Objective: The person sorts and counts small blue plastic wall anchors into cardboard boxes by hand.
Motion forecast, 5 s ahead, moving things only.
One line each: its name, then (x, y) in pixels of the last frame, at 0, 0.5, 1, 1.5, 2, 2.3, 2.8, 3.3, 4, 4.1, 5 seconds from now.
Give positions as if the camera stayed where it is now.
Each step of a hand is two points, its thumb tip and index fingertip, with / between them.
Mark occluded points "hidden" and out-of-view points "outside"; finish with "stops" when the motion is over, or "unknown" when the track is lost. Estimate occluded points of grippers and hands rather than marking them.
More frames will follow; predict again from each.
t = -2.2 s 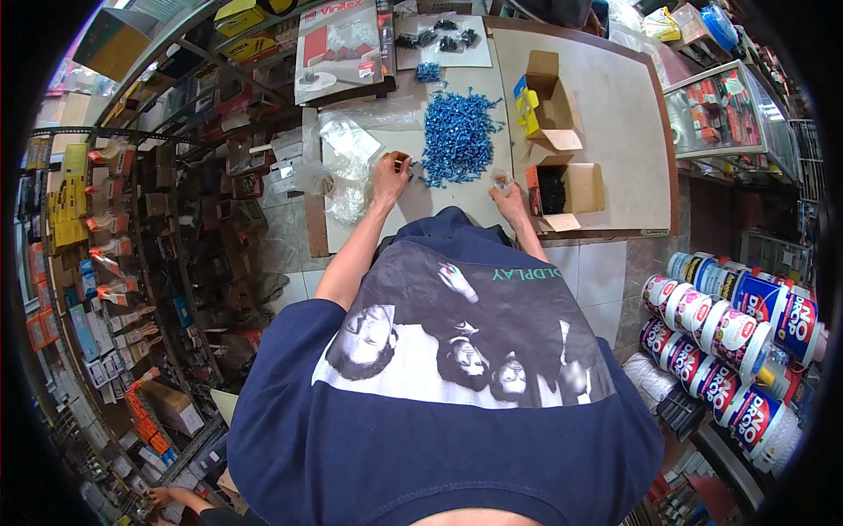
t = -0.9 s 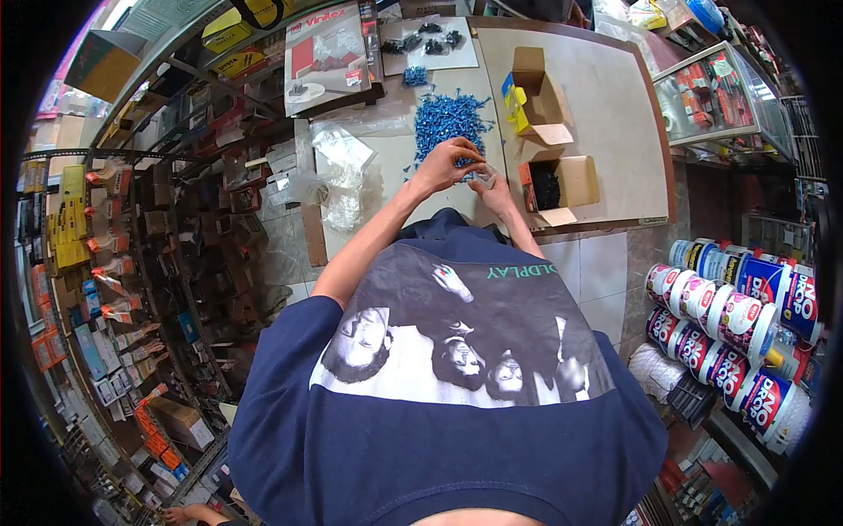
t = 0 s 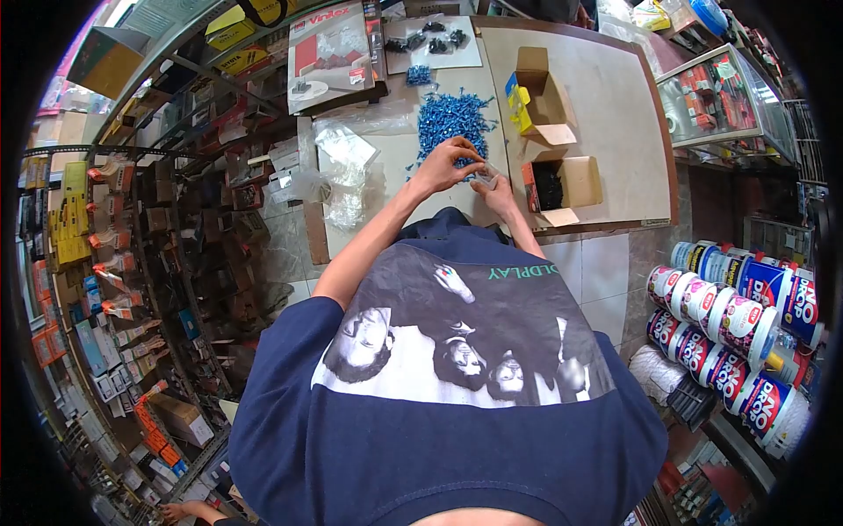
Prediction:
left hand: (482, 168)/(482, 162) (427, 169)/(419, 160) (409, 177)/(405, 171) (499, 181)/(501, 171) (425, 162)/(420, 151) (411, 168)/(409, 164) (487, 165)/(486, 153) (444, 167)/(440, 156) (415, 184)/(416, 172) (415, 178)/(414, 165) (425, 174)/(428, 160)

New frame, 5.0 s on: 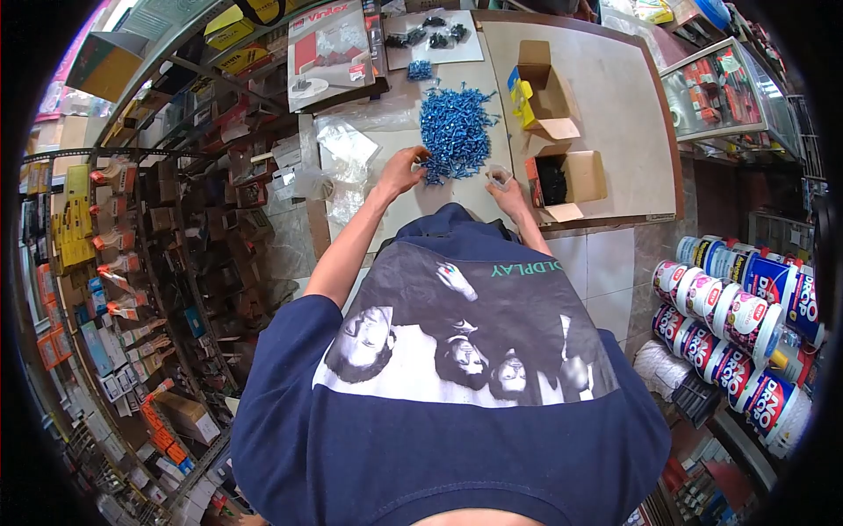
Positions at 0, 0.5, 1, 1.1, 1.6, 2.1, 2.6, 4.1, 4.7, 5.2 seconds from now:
left hand: (428, 170)/(430, 156) (422, 180)/(423, 169) (486, 165)/(488, 149) (488, 172)/(490, 153) (419, 165)/(415, 146) (420, 172)/(419, 155) (490, 169)/(490, 148) (483, 159)/(480, 154) (424, 169)/(423, 153) (418, 172)/(415, 167)

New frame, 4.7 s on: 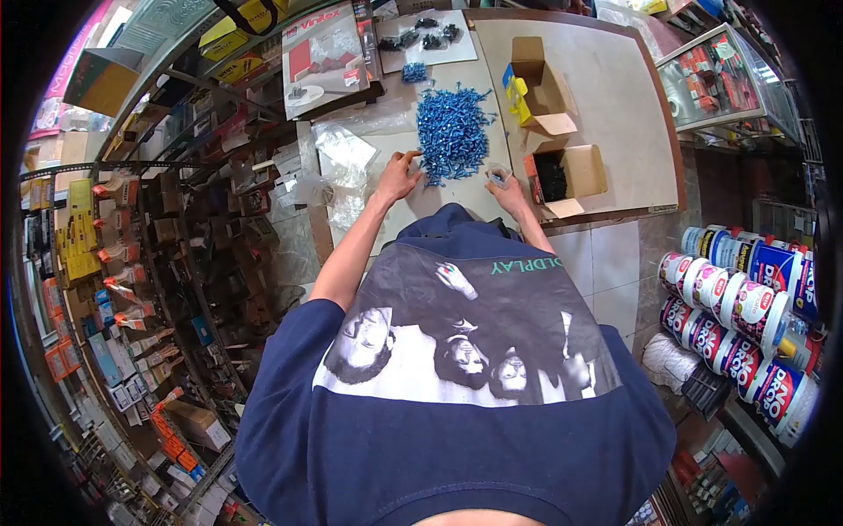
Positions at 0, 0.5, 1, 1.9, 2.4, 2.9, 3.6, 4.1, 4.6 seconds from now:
left hand: (422, 171)/(421, 155) (417, 174)/(414, 169) (475, 159)/(472, 151) (425, 184)/(418, 167) (483, 163)/(480, 143) (451, 163)/(446, 143) (419, 163)/(423, 152) (444, 155)/(444, 139) (489, 170)/(487, 152)

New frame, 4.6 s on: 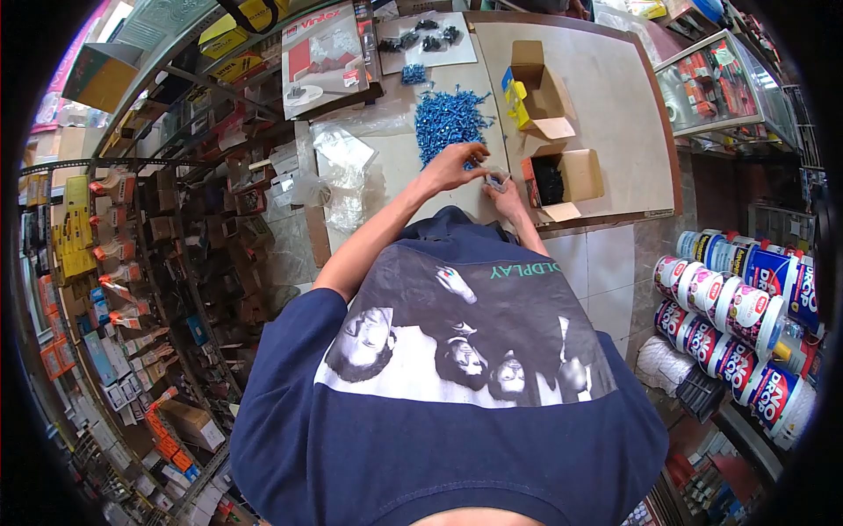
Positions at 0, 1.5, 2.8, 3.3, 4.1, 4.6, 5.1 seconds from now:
small clear plastic bag: (494, 180) (495, 176) (490, 160) stops
left hand: (487, 173)/(486, 155) (477, 167)/(477, 160) (429, 164)/(424, 159) (483, 159)/(479, 143) (424, 162)/(421, 156) (423, 166)/(419, 159) (422, 173)/(414, 162)
right hand: (483, 187)/(485, 177) (483, 187)/(486, 177) (478, 167)/(484, 156) stops

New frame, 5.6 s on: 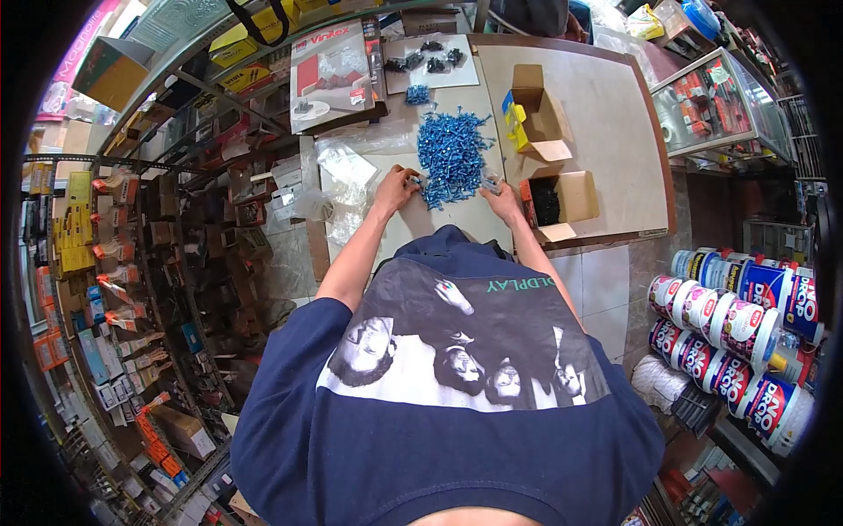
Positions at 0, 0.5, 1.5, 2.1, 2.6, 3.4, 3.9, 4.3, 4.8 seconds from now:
left hand: (420, 187)/(416, 177) (416, 176)/(411, 173) (420, 193)/(420, 185) (441, 170)/(438, 165) (472, 171)/(467, 161) (418, 195)/(422, 187) (442, 172)/(440, 165) (470, 176)/(468, 163) (416, 198)/(418, 190)

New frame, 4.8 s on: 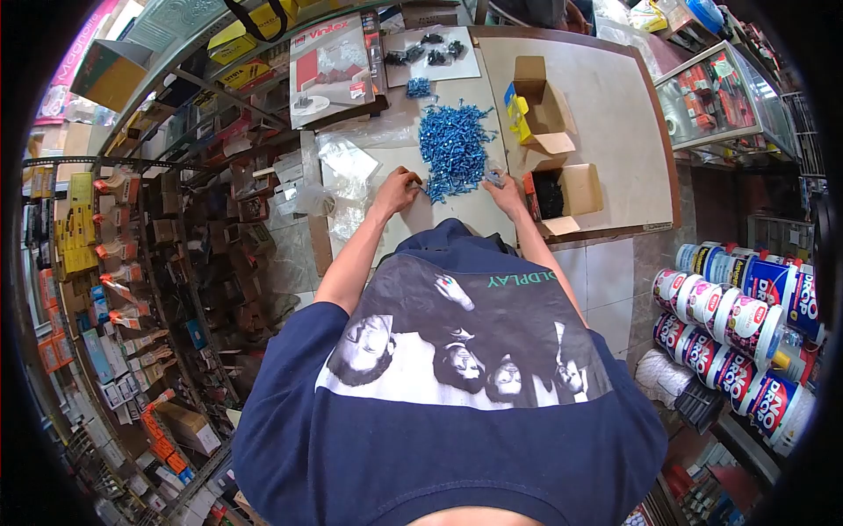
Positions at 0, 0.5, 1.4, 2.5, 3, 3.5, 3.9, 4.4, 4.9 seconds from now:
left hand: (418, 192)/(420, 183) (433, 177)/(433, 172) (424, 190)/(423, 179) (466, 161)/(463, 147) (441, 167)/(444, 156) (424, 184)/(428, 178) (438, 167)/(437, 164) (487, 169)/(486, 157) (425, 182)/(425, 171)

